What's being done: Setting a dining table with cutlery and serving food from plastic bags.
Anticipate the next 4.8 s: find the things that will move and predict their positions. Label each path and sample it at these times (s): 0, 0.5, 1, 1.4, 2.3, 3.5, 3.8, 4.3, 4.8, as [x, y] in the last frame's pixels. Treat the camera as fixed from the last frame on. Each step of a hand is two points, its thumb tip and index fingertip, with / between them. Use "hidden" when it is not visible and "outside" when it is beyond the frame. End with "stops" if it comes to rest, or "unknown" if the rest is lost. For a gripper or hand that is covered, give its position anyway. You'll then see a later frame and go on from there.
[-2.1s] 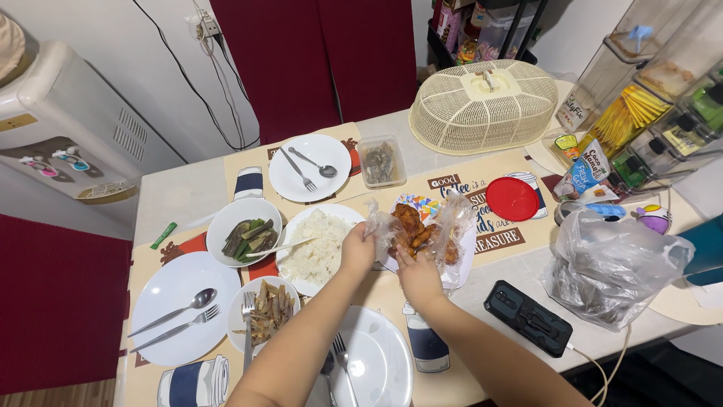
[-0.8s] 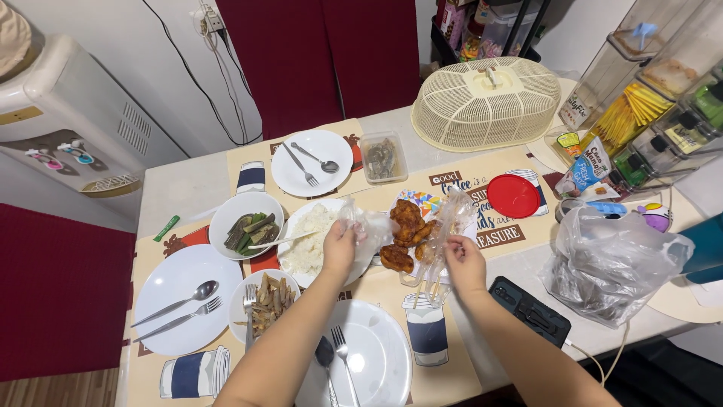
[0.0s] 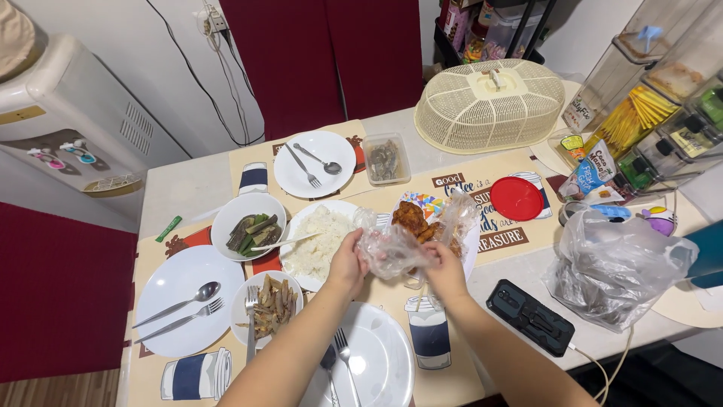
small clear plastic bag: [391, 251] [430, 253] [496, 206] [481, 176] [459, 174] [466, 155] [467, 153] [469, 149] [475, 132]
long sauce-stained plastic bag: [454, 224] [454, 224] [454, 224] [440, 180] [442, 185] [443, 166] [445, 164] [449, 159] [460, 153]
pair of fried ball skewers: [447, 245] [447, 245] [447, 245] [435, 178] [435, 159] [437, 150] [439, 153] [442, 157] [450, 156]
left hand: [358, 232]/[375, 232] [420, 288]/[423, 278] [405, 294]/[398, 286] [424, 289]/[413, 285] [433, 281]/[437, 280] [433, 281]/[437, 285] [432, 282]/[434, 288] stops
right hand: [416, 260]/[420, 248] [429, 258]/[415, 254] [491, 211]/[491, 211] [466, 182]/[475, 189] [454, 187]/[464, 186] [459, 164]/[461, 164] [462, 163]/[463, 163] [463, 157]/[463, 155] [474, 139]/[472, 141]

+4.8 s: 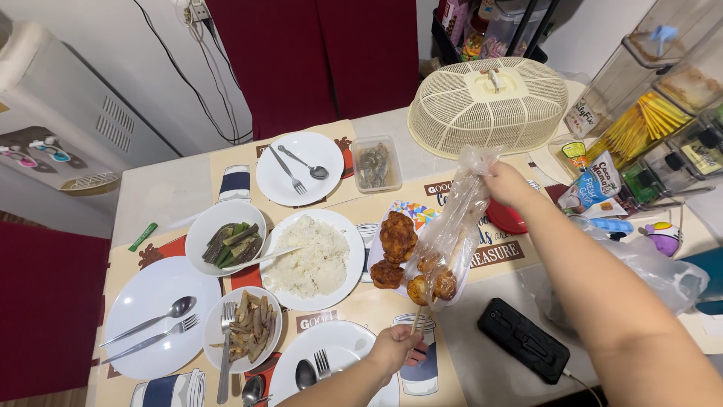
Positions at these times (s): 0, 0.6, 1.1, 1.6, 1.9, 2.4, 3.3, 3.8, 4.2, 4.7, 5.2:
small clear plastic bag: [480, 161] [490, 145] [502, 131] [508, 133] [476, 190] [455, 241] [468, 255] [469, 253] [493, 225] [493, 197] [468, 209]
long sauce-stained plastic bag: [454, 224] [460, 212] [469, 206] [462, 209] [447, 234] [433, 244] [440, 247] [436, 243] [442, 232] [447, 229] [437, 234]
right hand: [478, 168]/[475, 169] [487, 154]/[482, 151] [496, 141]/[496, 147] [500, 146]/[495, 147] [476, 205]/[469, 206] [436, 292]/[448, 235] [443, 288]/[459, 280] [461, 285]/[466, 263] [477, 247]/[488, 245] [480, 219]/[491, 212] [466, 235]/[477, 224]

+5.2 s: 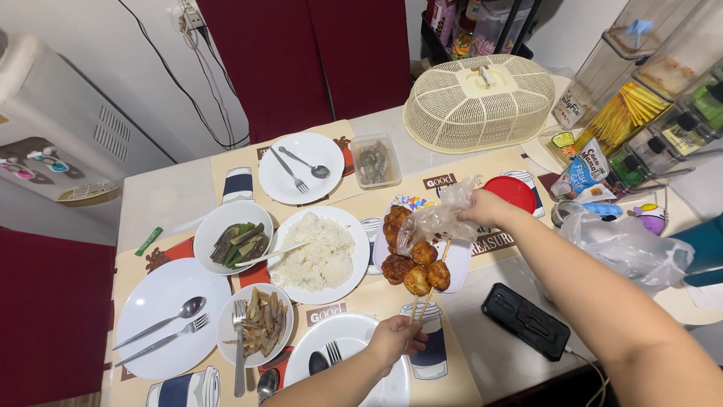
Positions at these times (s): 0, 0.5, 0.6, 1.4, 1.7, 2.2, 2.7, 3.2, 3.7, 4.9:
small clear plastic bag: [461, 194] [467, 187] [465, 186] [459, 177] [461, 170] [469, 175] [458, 192] [483, 216] [469, 244] [500, 236]
long sauce-stained plastic bag: [432, 222] [435, 219] [435, 218] [442, 209] [449, 202] [449, 207] [445, 222] [452, 227] [442, 236] [449, 232]
pair of fried ball skewers: [426, 272] [426, 273] [426, 275] [424, 280] [427, 281] [440, 254] [441, 260] stops
left hand: [418, 323]/[420, 329] [419, 323]/[420, 329] [417, 326]/[419, 332] [413, 332]/[416, 337] [416, 333]/[417, 336] [433, 299]/[436, 306] [434, 304]/[429, 305] [412, 306]/[413, 298] [429, 241]/[433, 220] [427, 241]/[420, 218]
right hand: [460, 220]/[470, 209] [464, 211]/[465, 201] [467, 211]/[469, 202] [473, 196]/[469, 178] [473, 191]/[463, 172] [473, 198]/[463, 175] [461, 213]/[453, 194] [467, 235]/[463, 221] [463, 254]/[466, 238] [468, 242]/[475, 233]

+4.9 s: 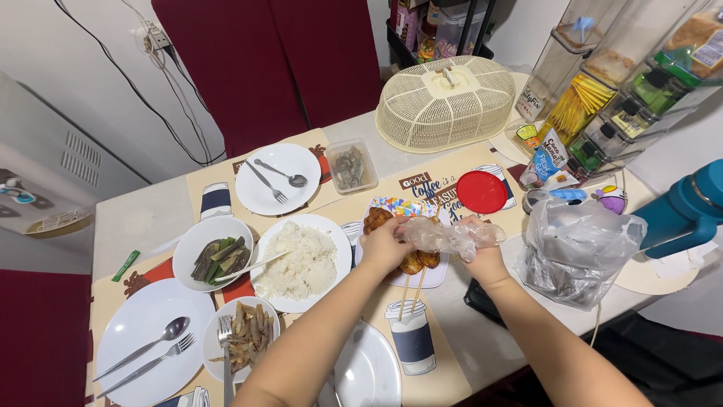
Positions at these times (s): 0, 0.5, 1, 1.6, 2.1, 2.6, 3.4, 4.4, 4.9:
small clear plastic bag: [479, 234] [461, 226] [450, 218] [444, 221] [432, 224] [432, 225] [447, 218] [427, 253] [430, 252]
long sauce-stained plastic bag: [432, 235] [420, 239] [412, 230] [413, 231] [409, 229] [409, 231] [382, 249] [412, 293] [410, 285]
pair of fried ball skewers: [419, 260] [419, 260] [419, 260] [419, 260] [419, 260] [419, 260] [419, 260] [403, 241] [405, 239]
left hand: [411, 245]/[403, 224] [413, 258]/[415, 237] [400, 235]/[401, 227] [404, 229]/[397, 213] [403, 237]/[394, 212] [415, 244]/[404, 219] [384, 253]/[385, 245] [411, 294]/[414, 288] [406, 288]/[415, 281]
right hand: [450, 243]/[455, 233] [438, 245]/[436, 230] [427, 237]/[430, 225] [425, 231]/[426, 225] [421, 231]/[412, 229] [421, 229]/[410, 225] [453, 221]/[451, 206] [432, 270]/[422, 253] [431, 270]/[428, 249]

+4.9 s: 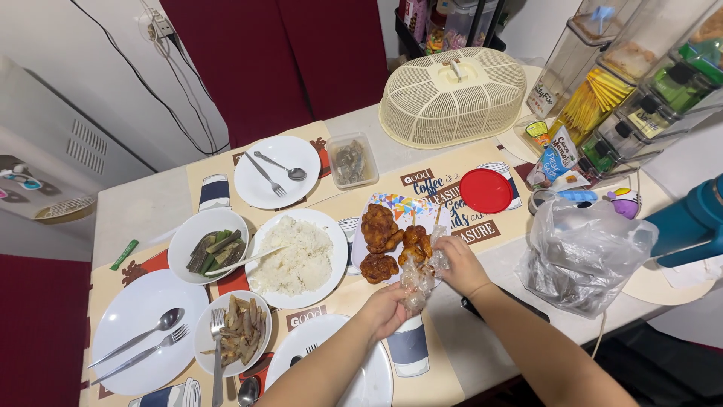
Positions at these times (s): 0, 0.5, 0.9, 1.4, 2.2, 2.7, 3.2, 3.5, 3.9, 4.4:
small clear plastic bag: [437, 251] [433, 249] [432, 246] [429, 257] [418, 266] [421, 261] [424, 246] [417, 239] stops
long sauce-stained plastic bag: [416, 285] [414, 283] [410, 283] [411, 287] [415, 302] [416, 304] [424, 289] [414, 282] [412, 285] [410, 288]
pair of fried ball skewers: [416, 248] [413, 248] [406, 249] [397, 249] [392, 266] [397, 267] [399, 250] [392, 247] [390, 248] [387, 251]
left hand: [411, 287]/[421, 281] [413, 293]/[421, 283] [410, 292]/[417, 284] [408, 296]/[416, 289] [409, 307]/[414, 301] [412, 306]/[415, 305] [420, 293]/[425, 288] [409, 285]/[411, 282] [405, 290]/[408, 286] [403, 292]/[406, 288]
right hand: [438, 269]/[435, 248] [437, 262]/[429, 245] [437, 261]/[429, 245] [430, 257]/[421, 240] [427, 276]/[419, 265] [431, 271]/[423, 257] [439, 256]/[429, 238] [430, 252]/[423, 231] [428, 250]/[422, 230] [430, 243]/[426, 225]

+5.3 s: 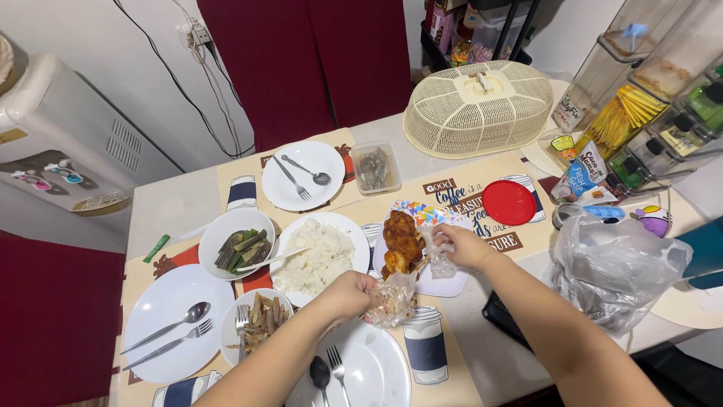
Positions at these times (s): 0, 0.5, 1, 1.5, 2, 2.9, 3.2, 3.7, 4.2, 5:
small clear plastic bag: [437, 253] [457, 220] [421, 227] [425, 227] [426, 231] [418, 241] [419, 239] [424, 234] [427, 232] [421, 235]
long sauce-stained plastic bag: [392, 300] [370, 293] [415, 284] [415, 284] [414, 286] [416, 291] [414, 291] [414, 280] [420, 268] [416, 270]
pair of fried ball skewers: [399, 262] [388, 251] [413, 254] [418, 252] [419, 251] [416, 257] [417, 256] [421, 248] stops
left hand: [379, 304]/[385, 300] [355, 297]/[358, 296] [393, 280]/[399, 276] [395, 281]/[400, 275] [396, 283]/[403, 277] [392, 286]/[397, 284] [391, 288]/[396, 285] [392, 278]/[394, 265] [401, 276]/[398, 270] [404, 282]/[396, 271]
right hand: [448, 255]/[433, 236] [460, 226]/[464, 201] [443, 250]/[424, 222] [439, 247]/[441, 229] [441, 258]/[436, 243] [436, 263]/[426, 237] [440, 256]/[425, 234] [439, 251]/[433, 233] [447, 250]/[438, 231] [440, 252]/[434, 239]

